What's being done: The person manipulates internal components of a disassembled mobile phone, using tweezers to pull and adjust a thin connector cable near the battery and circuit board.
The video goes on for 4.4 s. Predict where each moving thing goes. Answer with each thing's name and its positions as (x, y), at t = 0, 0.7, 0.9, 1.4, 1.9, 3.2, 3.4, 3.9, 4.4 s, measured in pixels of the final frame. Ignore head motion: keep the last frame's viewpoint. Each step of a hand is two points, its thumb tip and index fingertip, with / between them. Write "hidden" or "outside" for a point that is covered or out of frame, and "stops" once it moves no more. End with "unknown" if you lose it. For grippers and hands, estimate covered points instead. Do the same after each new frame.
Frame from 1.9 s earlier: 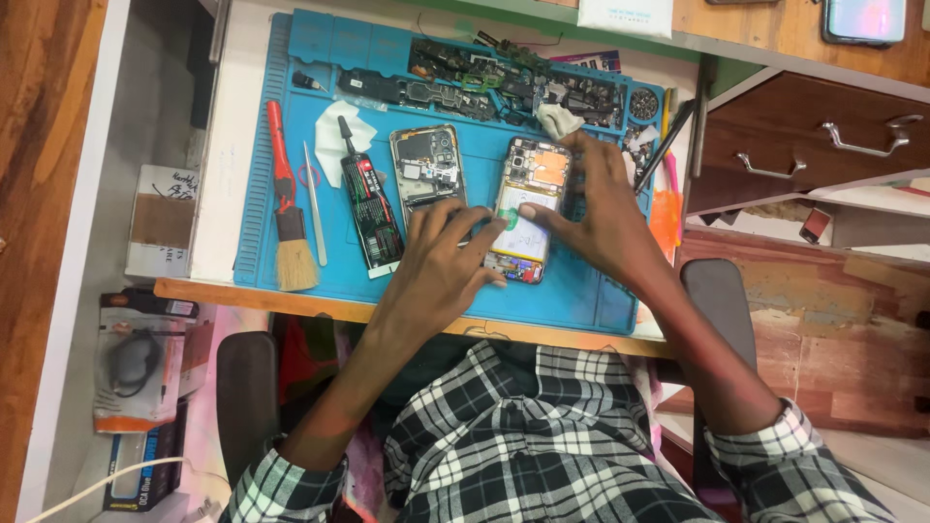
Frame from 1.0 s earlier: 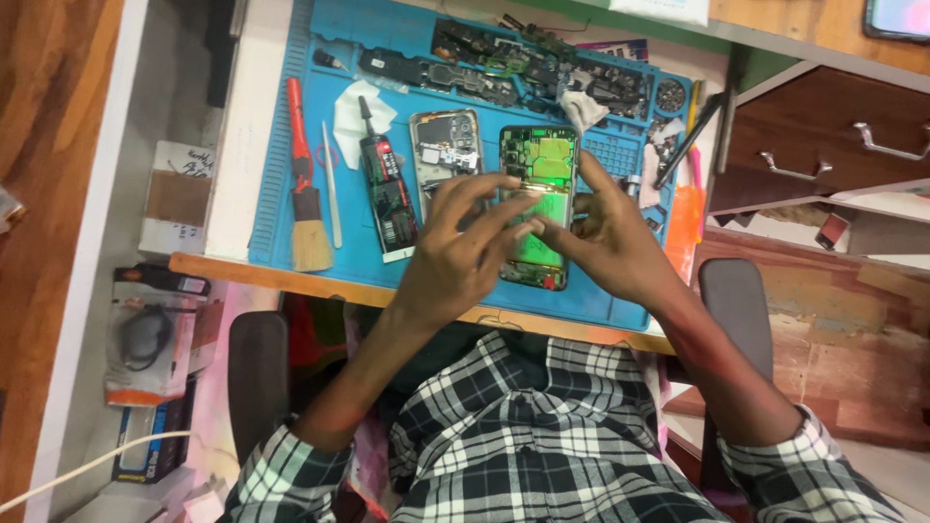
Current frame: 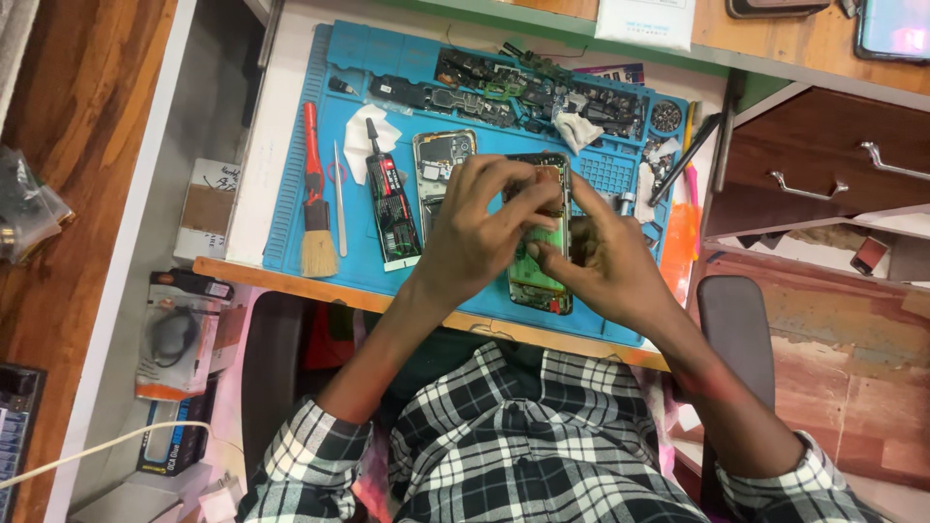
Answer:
opened phone with white battery: (539, 232) (566, 197) (571, 191) (573, 186) (573, 188) (584, 177) (565, 182) (545, 192) (555, 185)
left hand: (539, 219)/(551, 186) (560, 260)/(556, 239) (558, 273)/(559, 256) (551, 271)/(551, 251) (543, 272)/(552, 252) (557, 275)/(551, 259) (562, 264)/(519, 172) (553, 251)/(526, 134) (559, 254)/(527, 130)
right hand: (539, 254)/(554, 162) (560, 207)/(579, 151) (564, 197)/(586, 144) (563, 197)/(591, 151) (561, 198)/(587, 153) (570, 189)/(622, 136) (566, 199)/(592, 153) (569, 218)/(597, 144) (571, 234)/(577, 170)

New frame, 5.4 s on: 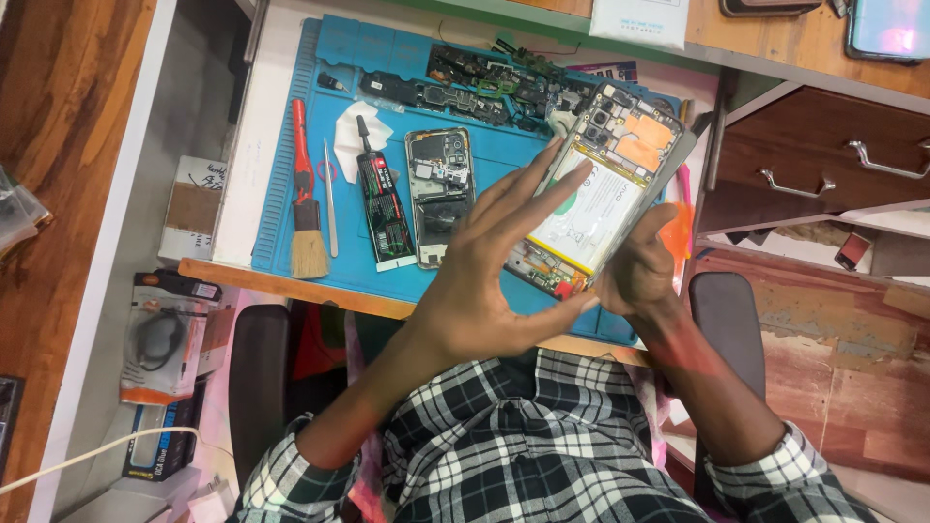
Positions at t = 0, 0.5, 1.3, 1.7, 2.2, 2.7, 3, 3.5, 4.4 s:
opened phone with white battery: (596, 190) (598, 195) (561, 205) (554, 213) (544, 212) (537, 218) (537, 218) (538, 217) (544, 213)
left hand: (589, 304)/(585, 172) (593, 318)/(589, 189) (567, 312)/(584, 226) (583, 322)/(602, 235) (558, 283)/(560, 266) (551, 289)/(549, 270) (542, 272)/(543, 262) (548, 286)/(553, 267) (546, 283)/(546, 269)
right hand: (671, 205)/(584, 166) (673, 210)/(578, 172) (630, 178)/(565, 164) (626, 182)/(546, 178) (605, 191)/(545, 190) (572, 208)/(555, 230) (571, 199)/(533, 214) (570, 197)/(535, 207) (591, 189)/(543, 198)

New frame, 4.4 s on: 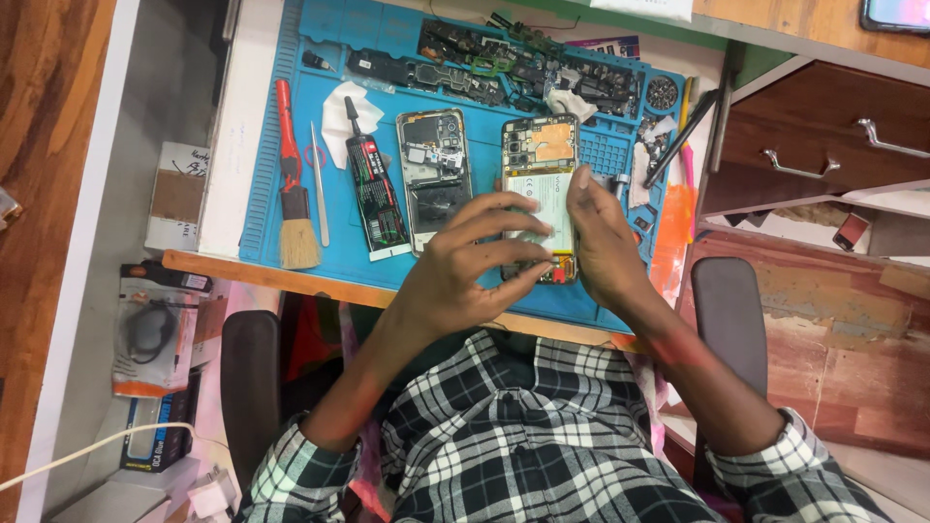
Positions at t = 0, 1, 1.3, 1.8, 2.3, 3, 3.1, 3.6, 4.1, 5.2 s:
opened phone with white battery: (539, 199) (543, 196) (543, 197) (555, 187) (552, 189) (549, 196) (550, 195) (557, 191) stops
long metal tweezers: (320, 185) (320, 185) (320, 185) (320, 185) (320, 185) (320, 185) (320, 185) (320, 185) (321, 166) (319, 195)
left hand: (543, 274)/(543, 259) (542, 270)/(545, 253) (541, 272)/(542, 258) (546, 262)/(544, 248) (537, 261)/(539, 248) (537, 264)/(538, 252) (537, 265)/(538, 249) (517, 232)/(518, 220) (338, 163)/(314, 160) (325, 198)/(304, 196)
right hand: (589, 174)/(539, 182) (585, 173)/(542, 184) (582, 176)/(538, 185) (589, 172)/(549, 171) (586, 172)/(548, 182) (581, 177)/(546, 187) (580, 175)/(548, 190) (591, 167)/(551, 176) (604, 158)/(562, 159) (602, 158)/(560, 161)

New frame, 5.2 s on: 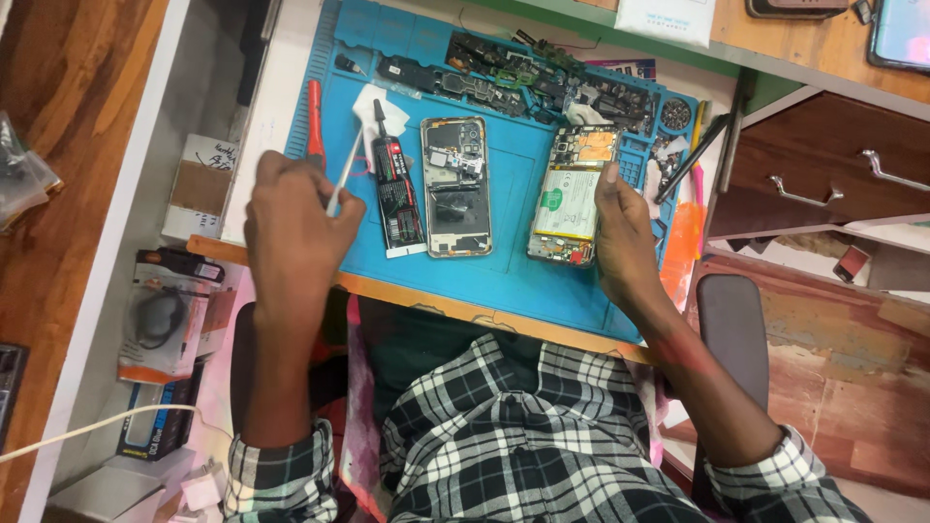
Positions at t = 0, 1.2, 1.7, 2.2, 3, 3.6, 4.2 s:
opened phone with white battery: (573, 196) (550, 218) (477, 231) (487, 244) (430, 217) (432, 223) (422, 223)
long metal tweezers: (339, 190) (476, 252) hidden hidden (586, 176) (598, 186) (610, 196)
left hand: (344, 194)/(324, 191) (475, 205)/(501, 199) (434, 196)/(497, 163) (490, 209)/(514, 173) (464, 216)/(446, 158) (483, 233)/(456, 163) (483, 238)/(436, 166)
right hand: (613, 170)/(572, 172) (590, 197)/(598, 126) (526, 236)/(533, 186) (502, 263)/(508, 200) (568, 203)/(567, 170) (561, 215)/(579, 176) (561, 226)/(593, 170)

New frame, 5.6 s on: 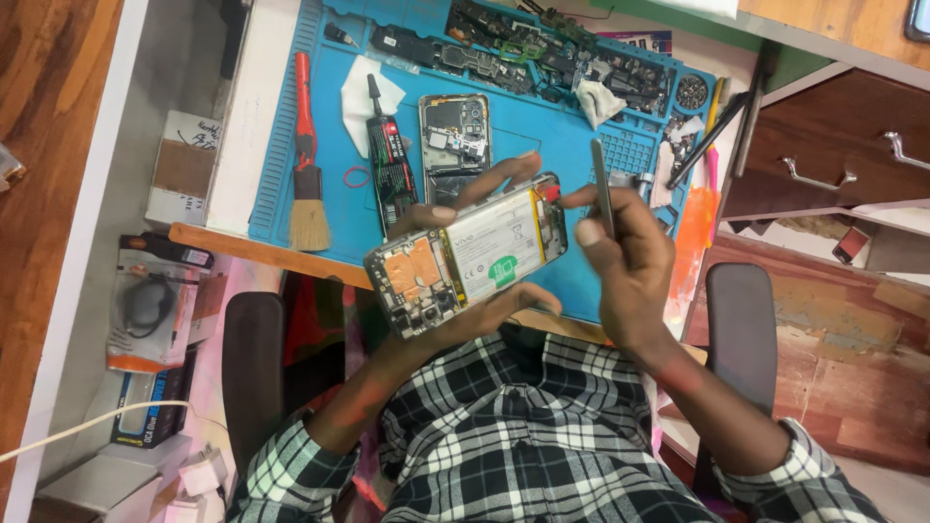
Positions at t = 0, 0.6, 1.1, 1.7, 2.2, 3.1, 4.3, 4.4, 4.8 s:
opened phone with white battery: (469, 256) (482, 265) (473, 266) (501, 275) (502, 276) (504, 294) (501, 298) (501, 299) (499, 291)
long metal tweezers: (603, 196) (576, 259) (594, 202) (582, 184) (606, 165) (642, 176) (615, 202) (615, 202) (620, 209)
left hand: (545, 322)/(491, 209) (537, 273)/(512, 189) (526, 299)/(503, 217) (524, 258)/(540, 190) (521, 264)/(539, 196) (537, 280)/(555, 216) (527, 284)/(543, 221) (532, 283)/(546, 218) (524, 273)/(530, 206)
right hand: (584, 229)/(575, 203) (526, 267)/(540, 209) (560, 233)/(565, 245) (569, 209)/(552, 216) (584, 178)/(585, 167) (587, 203)/(618, 171) (564, 220)/(589, 201) (563, 221)/(588, 200) (559, 231)/(592, 202)

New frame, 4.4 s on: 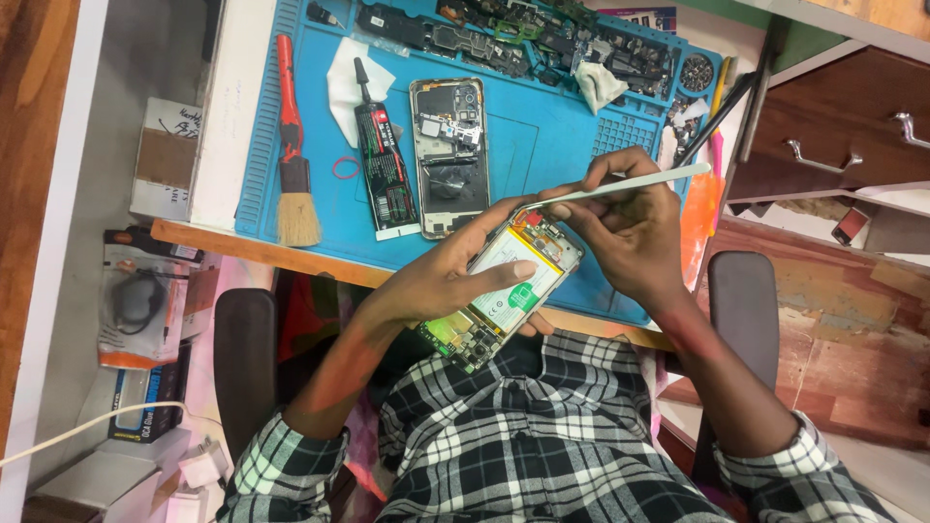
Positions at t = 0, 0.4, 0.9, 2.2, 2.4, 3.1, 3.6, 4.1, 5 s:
opened phone with white battery: (501, 286) (499, 278) (497, 274) (501, 281) (498, 275) (494, 273) (492, 274) (489, 281) (481, 287)
long metal tweezers: (620, 185) (627, 193) (624, 198) (633, 188) (642, 188) (623, 227) (620, 232) (603, 243) (603, 241)
left hand: (534, 271)/(549, 202) (526, 260)/(532, 189) (526, 259)/(535, 191) (526, 263)/(549, 193) (526, 255)/(544, 180) (517, 250)/(539, 180) (510, 242)/(540, 195) (492, 218)/(505, 191) (490, 241)/(531, 202)
right hand: (566, 204)/(592, 182) (562, 216)/(597, 185) (558, 217)/(585, 191) (579, 212)/(598, 190) (579, 211)/(603, 192) (564, 223)/(596, 219) (568, 223)/(604, 220) (551, 239)/(584, 239) (549, 238)/(582, 230)

